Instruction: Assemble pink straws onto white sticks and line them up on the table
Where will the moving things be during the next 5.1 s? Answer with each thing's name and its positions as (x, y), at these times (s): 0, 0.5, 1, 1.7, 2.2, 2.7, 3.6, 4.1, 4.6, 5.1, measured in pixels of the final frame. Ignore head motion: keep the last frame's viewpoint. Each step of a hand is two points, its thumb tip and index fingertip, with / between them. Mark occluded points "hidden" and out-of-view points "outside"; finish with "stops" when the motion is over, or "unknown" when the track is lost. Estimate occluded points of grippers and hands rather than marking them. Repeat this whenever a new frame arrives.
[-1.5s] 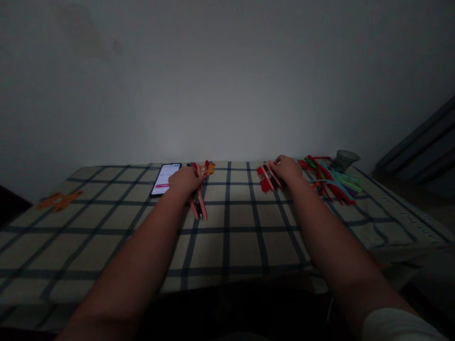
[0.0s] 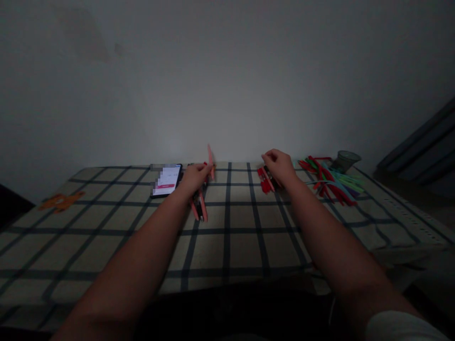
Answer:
pink pen barrel: (211, 161) (220, 167) (225, 177) (226, 180) (226, 180) stops
left hand: (213, 166)/(213, 176) (230, 173)/(230, 180) (224, 180)/(226, 174) (230, 181)/(228, 179) (228, 179)/(227, 182) (229, 182)/(227, 178) (230, 184)/(228, 180) (230, 181)/(228, 183) (230, 184)/(231, 181) (230, 182)/(230, 180)
right hand: (263, 156)/(263, 159) (234, 179)/(233, 184) (237, 182)/(235, 185) (236, 182)/(235, 186) (236, 182)/(234, 185) (238, 179)/(238, 183) (237, 181)/(238, 178) (237, 181)/(238, 179) (237, 181)/(238, 184) (243, 178)/(242, 177)

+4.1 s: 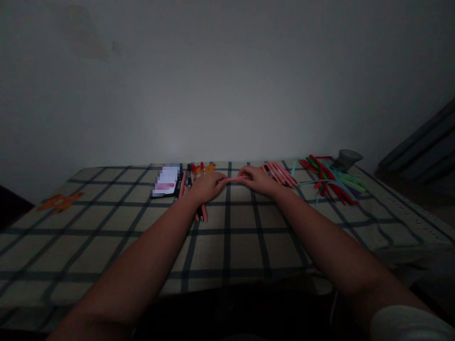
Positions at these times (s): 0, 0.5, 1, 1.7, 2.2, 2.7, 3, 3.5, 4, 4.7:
short pink pen sleeve: (241, 178) (241, 180) (243, 176) (245, 167) (245, 167) (244, 168) (244, 168) (245, 169) (246, 172) (241, 176)
left hand: (230, 181)/(228, 182) (230, 184)/(231, 180) (230, 182)/(230, 179) (227, 180)/(231, 175) (226, 186)/(233, 173) (226, 187)/(233, 172) (226, 186)/(233, 173) (225, 187)/(233, 174) (225, 188)/(231, 176) (227, 190)/(236, 180)
right hand: (237, 181)/(238, 179) (237, 181)/(238, 183) (243, 178)/(242, 177) (248, 167)/(246, 166) (247, 169)/(245, 168) (247, 169)/(244, 168) (247, 168)/(245, 167) (248, 170)/(245, 169) (243, 173)/(248, 173) (240, 181)/(236, 182)

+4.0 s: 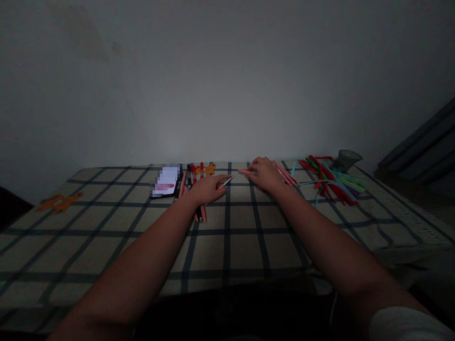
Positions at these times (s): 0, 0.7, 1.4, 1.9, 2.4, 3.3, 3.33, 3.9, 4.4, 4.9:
pink pen barrel: (219, 187) (222, 190) (222, 184) (212, 174) (223, 177) (221, 176) (221, 176) (220, 174) (218, 183) (219, 183)
thin white stick: (227, 181) (232, 185) (233, 181) (233, 176) (237, 179) (236, 179) stops
left hand: (224, 188)/(231, 176) (227, 190)/(236, 181) (228, 185)/(230, 179) (217, 174)/(217, 170) (227, 178)/(229, 173) (225, 178)/(226, 177) (225, 178)/(226, 177) (226, 174)/(226, 176) (224, 182)/(221, 183) (225, 182)/(221, 183)
right hand: (243, 173)/(248, 173) (240, 181)/(236, 182) (239, 182)/(239, 184) (244, 180)/(247, 180) (246, 178)/(249, 180) (246, 178)/(250, 179) (246, 178)/(250, 179) (245, 179)/(245, 179) (242, 181)/(243, 182) (244, 175)/(242, 174)

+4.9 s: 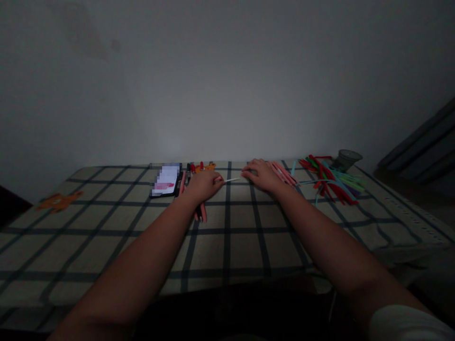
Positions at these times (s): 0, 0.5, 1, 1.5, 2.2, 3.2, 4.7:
thin white stick: (233, 179) (233, 179) (237, 171) (242, 165) (236, 171) (237, 172) (234, 179)
left hand: (225, 182)/(221, 182) (226, 182)/(223, 183) (228, 179)/(223, 183) (229, 176)/(230, 178) (233, 183)/(229, 187) (231, 183)/(231, 171) (227, 182)/(228, 179)
right hand: (244, 174)/(243, 174) (240, 180)/(239, 179) (242, 170)/(241, 171) (249, 158)/(248, 163) (241, 166)/(239, 168) (237, 176)/(235, 177) (246, 179)/(249, 181)

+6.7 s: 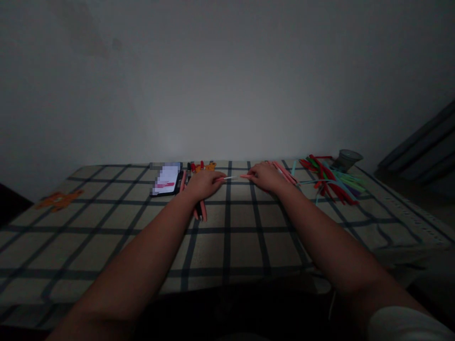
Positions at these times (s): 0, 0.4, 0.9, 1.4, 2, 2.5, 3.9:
short pink pen sleeve: (247, 176) (245, 175) (243, 175) (238, 178) stops
right hand: (243, 176)/(249, 177) (244, 175)/(246, 174) (243, 176)/(244, 175) (238, 180)/(238, 178) (237, 180)/(236, 181) (238, 178)/(240, 178) (238, 178)/(240, 184)

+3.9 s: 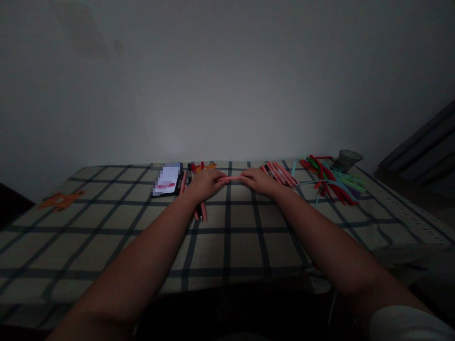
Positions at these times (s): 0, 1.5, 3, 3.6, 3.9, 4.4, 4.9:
pink pen barrel: (225, 179) (225, 176) (211, 177) (214, 178) (213, 178) (213, 179) (221, 182)
short pink pen sleeve: (238, 177) (241, 172) (222, 183) (222, 183) (222, 182) (222, 183) (230, 187)
left hand: (229, 181)/(227, 180) (225, 177)/(225, 174) (189, 160)/(194, 167) (192, 162)/(192, 170) (190, 162)/(192, 171) (190, 163)/(192, 172) (198, 161)/(204, 174)
right hand: (239, 179)/(241, 184) (241, 175)/(238, 173) (235, 181)/(239, 187) (234, 182)/(239, 187) (233, 184)/(236, 187) (233, 184)/(235, 187) (228, 189)/(230, 192)

